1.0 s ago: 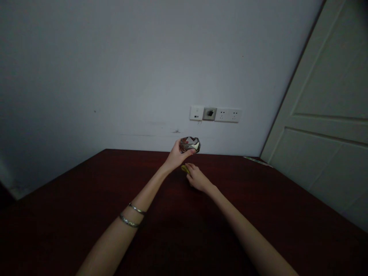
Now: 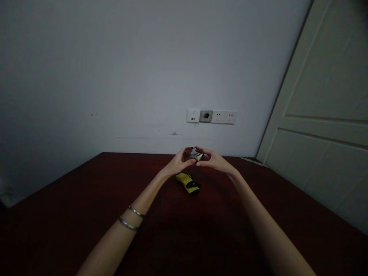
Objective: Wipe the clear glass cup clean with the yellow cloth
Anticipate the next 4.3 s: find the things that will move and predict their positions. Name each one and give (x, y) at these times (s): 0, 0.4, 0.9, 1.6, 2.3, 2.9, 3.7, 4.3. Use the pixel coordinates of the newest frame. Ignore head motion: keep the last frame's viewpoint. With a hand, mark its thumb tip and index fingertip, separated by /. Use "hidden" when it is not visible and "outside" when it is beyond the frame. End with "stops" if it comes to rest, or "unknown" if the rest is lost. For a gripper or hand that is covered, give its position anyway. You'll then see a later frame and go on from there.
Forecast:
clear glass cup: (194, 155) (195, 158) (236, 171) (254, 193) (251, 198) stops
left hand: (196, 161)/(195, 150) (196, 167)/(198, 156) (243, 185)/(239, 170) (264, 211)/(256, 187) (260, 216)/(250, 190) (260, 217)/(251, 191) (230, 192)/(217, 173) (167, 177)/(160, 174)
right hand: (197, 164)/(193, 147) (197, 169)/(193, 153) (245, 186)/(237, 166) (266, 209)/(257, 185) (262, 215)/(253, 190) (262, 216)/(253, 191) (266, 190)/(258, 173) (198, 173)/(199, 169)

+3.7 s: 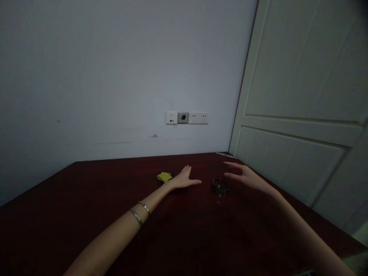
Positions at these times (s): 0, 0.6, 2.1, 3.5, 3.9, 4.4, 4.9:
clear glass cup: (220, 186) (220, 186) (220, 186) (222, 187) (222, 186) (192, 174) (132, 181)
left hand: (200, 182)/(192, 168) (146, 178)/(140, 177) (147, 185)/(141, 179) (225, 200)/(223, 185) (224, 198)/(221, 185) (192, 184)/(191, 172) (127, 192)/(133, 178)
right hand: (224, 175)/(221, 163) (175, 170)/(176, 166) unknown

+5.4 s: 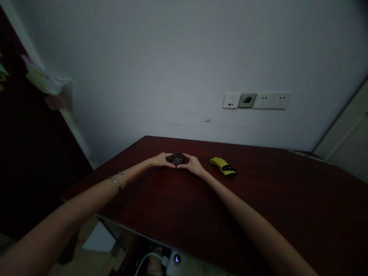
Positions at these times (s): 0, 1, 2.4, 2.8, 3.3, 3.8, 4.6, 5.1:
yellow cloth with black trim: (223, 166) (223, 166) (216, 163) (216, 162) (219, 156) (179, 176) (176, 179) (179, 169)
left hand: (174, 168)/(177, 156) (172, 172)/(176, 159) (220, 162)/(218, 161) (222, 163)/(219, 159) (185, 149)/(183, 143) (178, 163)/(180, 163) (153, 186)/(155, 186) (161, 171)/(161, 170)
right hand: (177, 167)/(180, 153) (175, 171)/(177, 159) (214, 166)/(213, 160) (215, 165)/(215, 159) (219, 156)/(217, 149) (177, 168)/(173, 157) (197, 175)/(189, 173) (196, 162)/(191, 162)

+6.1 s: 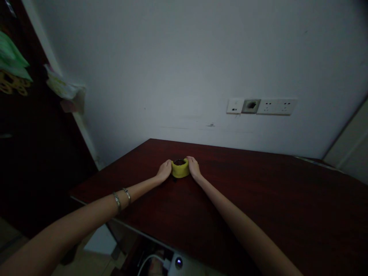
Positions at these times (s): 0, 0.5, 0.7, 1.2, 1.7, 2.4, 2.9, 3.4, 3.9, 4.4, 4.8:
clear glass cup: (180, 165) (181, 164) (185, 161) (227, 155) (241, 169) (235, 173) (237, 175) (237, 176) (236, 176) (245, 183) (245, 183)
yellow cloth with black trim: (180, 172) (181, 170) (185, 167) (225, 163) (238, 177) (232, 180) (232, 181) stops
left hand: (170, 161)/(173, 163) (173, 158)/(177, 160) (178, 154)/(181, 158) (216, 146)/(221, 151) (230, 158)/(234, 164) (224, 161)/(228, 166) (224, 162)/(227, 166) stops
right hand: (183, 160)/(185, 157) (180, 159)/(182, 157) (185, 156)/(186, 155) (236, 149)/(230, 145) (248, 162)/(242, 158) (237, 162)/(235, 159) unknown

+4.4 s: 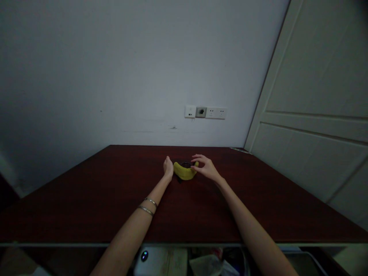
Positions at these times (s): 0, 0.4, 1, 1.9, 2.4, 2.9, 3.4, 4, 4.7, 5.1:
clear glass cup: (186, 166) (186, 166) (186, 166) (186, 166) (186, 169) (186, 169) (187, 159) (193, 145) (188, 138) (186, 135)
yellow cloth with black trim: (186, 173) (186, 172) (196, 159) (196, 158) (210, 159) (207, 155) (203, 152) (199, 148) (193, 142) (192, 139)
right hand: (193, 167)/(192, 163) (191, 169)/(192, 168) (201, 152)/(201, 153) (198, 156)/(198, 154) (212, 152)/(210, 152) unknown

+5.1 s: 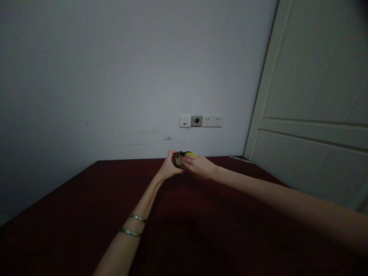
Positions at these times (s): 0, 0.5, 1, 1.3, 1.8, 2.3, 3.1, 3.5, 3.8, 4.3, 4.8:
clear glass cup: (179, 160) (181, 164) (177, 165) (178, 165) (177, 175) (177, 172) (176, 168) (172, 166) (176, 173) (175, 182) (178, 171)
yellow cloth with black trim: (188, 158) (186, 167) (193, 158) (195, 155) (185, 170) (186, 169) (179, 176) (181, 171) (188, 163) (183, 175) (184, 171)
left hand: (186, 172)/(179, 154) (186, 175)/(181, 157) (182, 171)/(181, 159) (172, 160)/(179, 160) (177, 163)/(183, 169) unknown
right hand: (190, 169)/(180, 164) (184, 168)/(183, 170) (198, 159)/(191, 157) (199, 160)/(192, 146) (190, 181)/(177, 181) (187, 179)/(175, 176) (180, 180)/(173, 170) (188, 176)/(180, 164) (194, 175)/(185, 158) (186, 188)/(176, 186) (189, 182)/(178, 175)

